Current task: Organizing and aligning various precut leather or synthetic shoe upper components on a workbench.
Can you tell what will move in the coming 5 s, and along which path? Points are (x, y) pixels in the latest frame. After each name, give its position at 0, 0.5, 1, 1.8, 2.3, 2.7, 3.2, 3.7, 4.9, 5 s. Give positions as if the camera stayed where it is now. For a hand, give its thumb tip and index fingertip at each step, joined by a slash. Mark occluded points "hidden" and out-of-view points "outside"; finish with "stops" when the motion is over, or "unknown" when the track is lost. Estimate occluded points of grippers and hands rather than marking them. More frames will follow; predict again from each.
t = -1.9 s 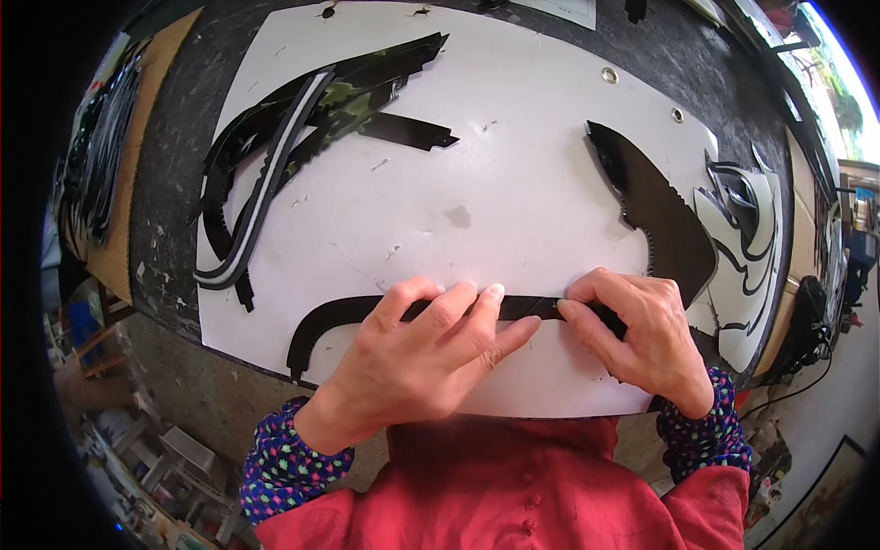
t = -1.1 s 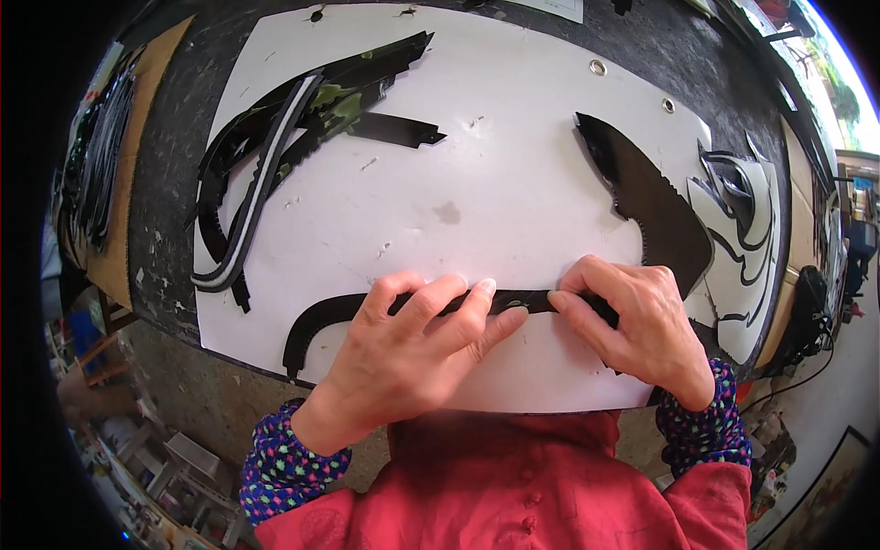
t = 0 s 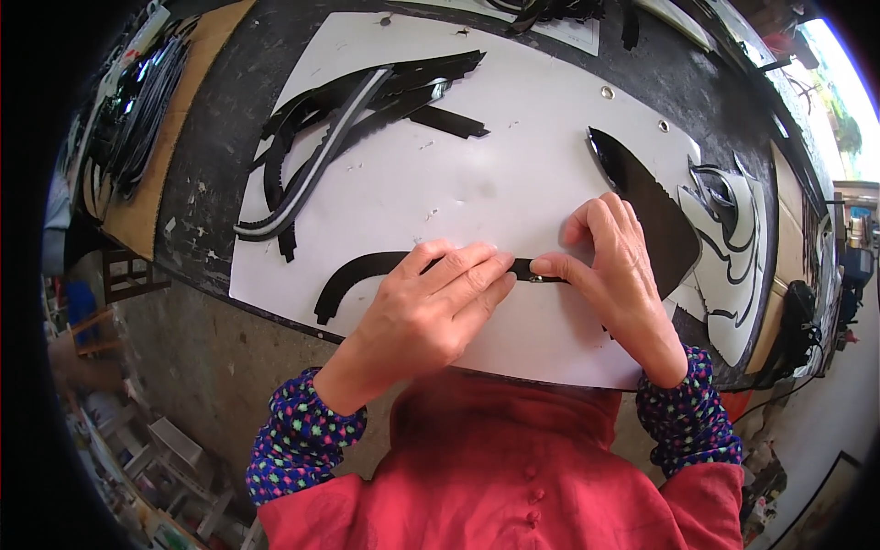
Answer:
curved glossy black strip: (399, 263) (397, 256) (390, 259) (417, 233) hidden hidden hidden hidden hidden hidden
black shoe upper panel with pale backing: (660, 231) (676, 252) (671, 249) (654, 217) hidden (158, 68) hidden hidden hidden hidden
black shoe upper panel with pale backing: hidden hidden hidden hidden hidden (738, 285) (746, 261) (777, 324) (750, 283) (751, 284)
bunch of black and grey strips: (337, 126) (337, 126) (337, 126) (337, 126) (337, 126) (337, 126) (381, 98) (345, 101) (305, 115) (305, 115)
left hand: (477, 298)/(499, 277) (470, 284)/(492, 271) (467, 288)/(492, 269) (630, 340)/(639, 278) unknown
right hand: (540, 262)/(578, 241) (555, 204)/(538, 127) (526, 182)/(531, 115) (671, 218)/(691, 195) (773, 262)/(769, 248) (766, 297)/(767, 290) (745, 288)/(759, 275) (716, 367)/(760, 325) (631, 276)/(640, 250) (687, 293)/(700, 273)

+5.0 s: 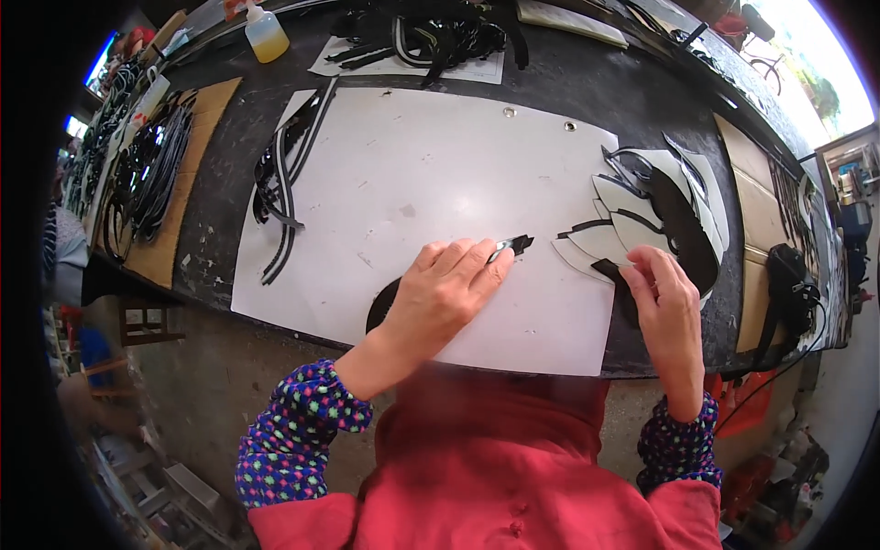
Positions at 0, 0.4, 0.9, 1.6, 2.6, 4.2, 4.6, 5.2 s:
curved glossy black strip: (433, 268) (408, 273) (394, 284) (397, 288) (399, 288) (384, 277) (392, 262) (312, 277)
black shoe upper panel with pale backing: (692, 247) (676, 244) (576, 214) (577, 212) (576, 210) (594, 228) (585, 226) (548, 252)
left hand: (480, 278)/(502, 252) (445, 289)/(463, 275) (443, 306)/(461, 288) (445, 311)/(461, 293) (443, 310)/(474, 294) (402, 301)/(436, 281) (473, 313)/(478, 265) (591, 297)/(469, 189)
right hand: (628, 273)/(637, 252) (626, 292)/(630, 279) (532, 300)/(533, 291) (523, 281)/(531, 282) (517, 276)/(533, 280) (459, 219)/(452, 169) (585, 222)/(597, 176) (583, 191)/(571, 147)

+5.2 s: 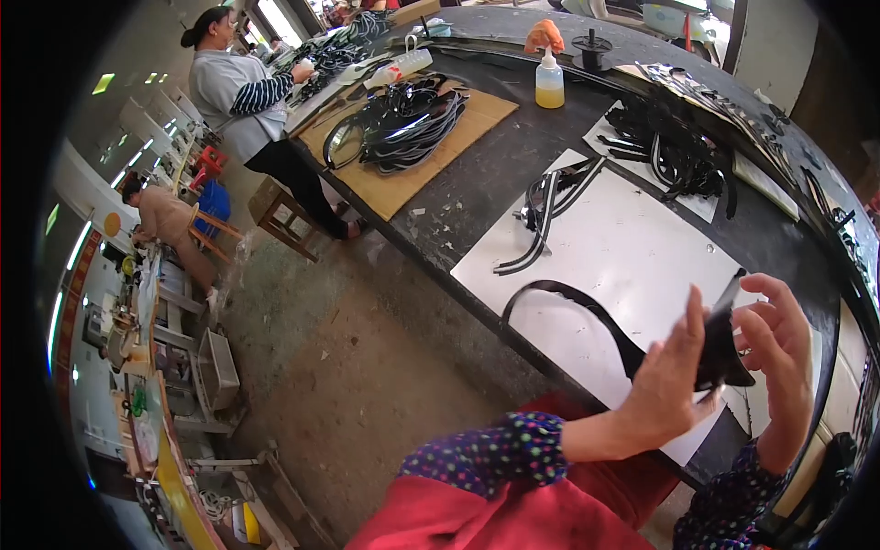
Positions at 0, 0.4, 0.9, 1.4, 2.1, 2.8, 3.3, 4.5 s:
black shoe upper panel with pale backing: (715, 344) (506, 164) (393, 101) hidden hidden hidden hidden hidden
curved glossy black strip: hidden hidden hidden hidden hidden hidden (635, 310) (672, 390)
black shoe upper panel with pale backing: hidden hidden hidden (796, 385) (804, 380) (732, 378) (720, 337) (720, 337)
bunch of black and grey strips: (546, 203) (546, 203) (546, 203) (546, 203) (551, 172) (613, 295) (616, 288) (572, 219)
right hand: (748, 313)/(748, 287) (773, 361)/(780, 337) (802, 407)/(811, 398) (789, 385)/(808, 376) (797, 399)/(810, 394) (660, 447)/(689, 379) (638, 308)/(630, 339) (709, 336)/(689, 354)

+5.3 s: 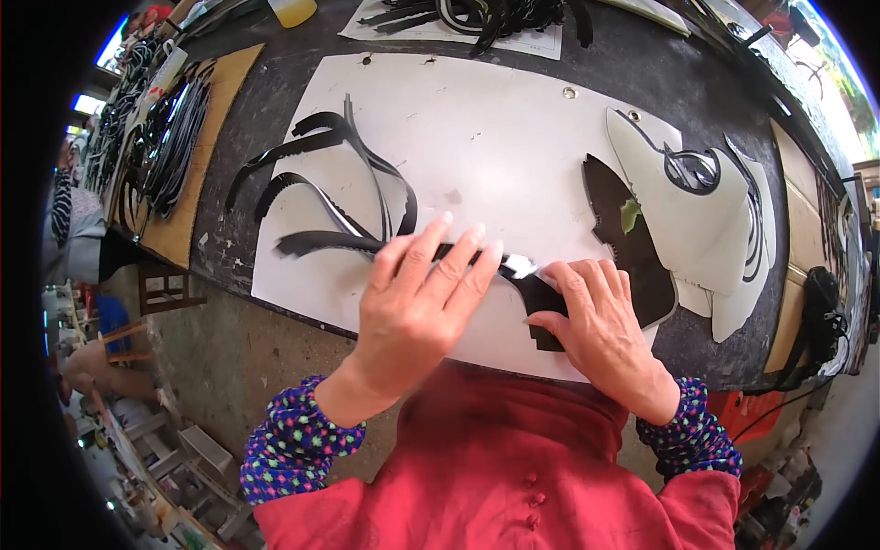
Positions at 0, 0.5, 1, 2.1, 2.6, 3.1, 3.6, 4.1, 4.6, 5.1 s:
curved glossy black strip: (399, 249) (389, 291) (400, 298) (402, 299) (401, 299) (399, 298) (397, 298) (394, 296) stops
black shoe upper panel with pale backing: (641, 268) (630, 257) (607, 254) (598, 244) (600, 245) (599, 246) (600, 247) (600, 249) (591, 244) (598, 249)
left hand: (458, 281)/(479, 244) (426, 311)/(457, 283) (438, 312)/(464, 293) stops
right hand: (542, 318)/(551, 277) (561, 326)/(559, 298) (538, 323)/(544, 316) (529, 305)/(534, 307) (524, 303)/(534, 307) (523, 301)/(533, 307) (524, 300)/(536, 302) (511, 302)/(537, 305) stops

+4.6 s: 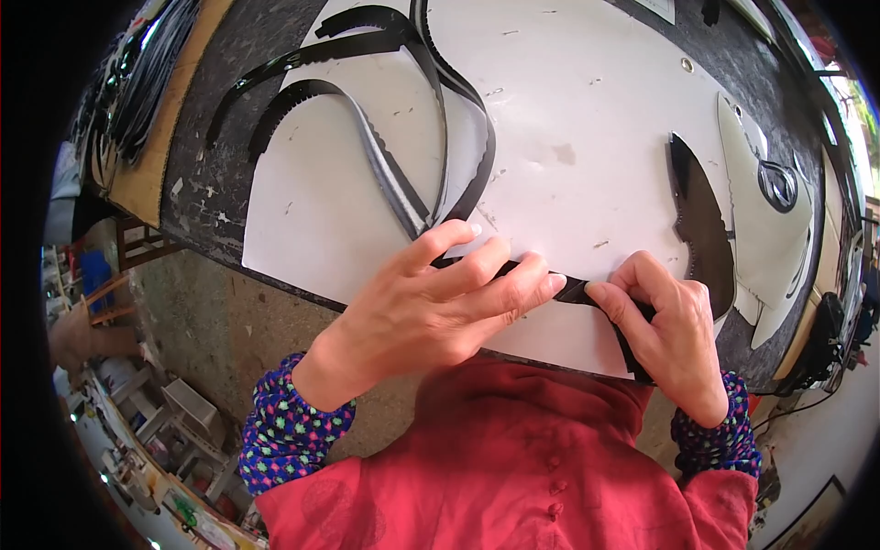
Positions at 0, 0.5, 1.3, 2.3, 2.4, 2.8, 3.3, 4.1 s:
curved glossy black strip: (447, 264) (436, 266) (437, 262) (433, 261) (433, 260) (433, 257) (429, 257) (434, 227)
black shoe upper panel with pale backing: (707, 247) (711, 254) (712, 263) (709, 262) (710, 262) (715, 268) (723, 279) (693, 256)
left hand: (501, 298)/(552, 280) (515, 310)/(540, 299) (501, 314)/(544, 294) (494, 313)/(530, 292) (495, 313)/(530, 293) (496, 311)/(531, 290) (476, 310)/(517, 297) (512, 334)/(531, 332)
right hand: (595, 288)/(623, 296) (593, 288)/(621, 299) (572, 347)/(582, 297) (547, 357)/(569, 280) (538, 367)/(565, 284) (562, 341)/(585, 272) (553, 168)/(544, 88) (700, 234)/(730, 197)

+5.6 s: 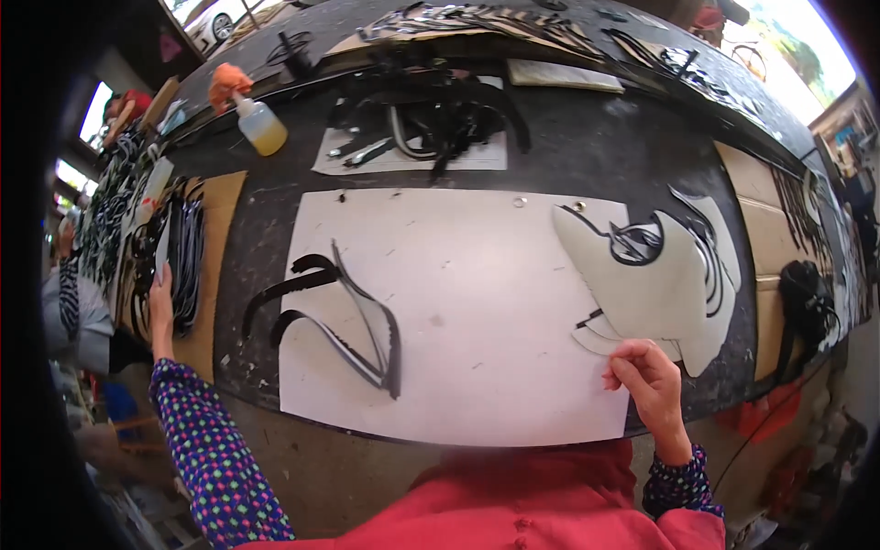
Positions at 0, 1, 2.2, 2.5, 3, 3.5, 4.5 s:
curved glossy black strip: hidden (378, 269) (512, 284) (511, 305) (435, 352) (427, 343) (427, 334)
bunch of black and grey strips: (330, 309) (310, 308) (264, 307) stops
stack of pale-backed shoe upper panels: (646, 275) (646, 275) (646, 275) (646, 275) (643, 283) (772, 244) (846, 312)
left hand: (159, 266)/(159, 262) (387, 325)/(390, 295) (283, 278)/(288, 234) (486, 344)/(507, 318) (417, 370)/(439, 337) (490, 363)/(510, 343) (686, 338)/(693, 291)
right hand: (622, 358)/(618, 349) (610, 321)/(622, 281) (542, 322)/(534, 301) (535, 343)/(530, 326) (624, 284)/(632, 251) (773, 219)/(764, 205) outside/(878, 264)

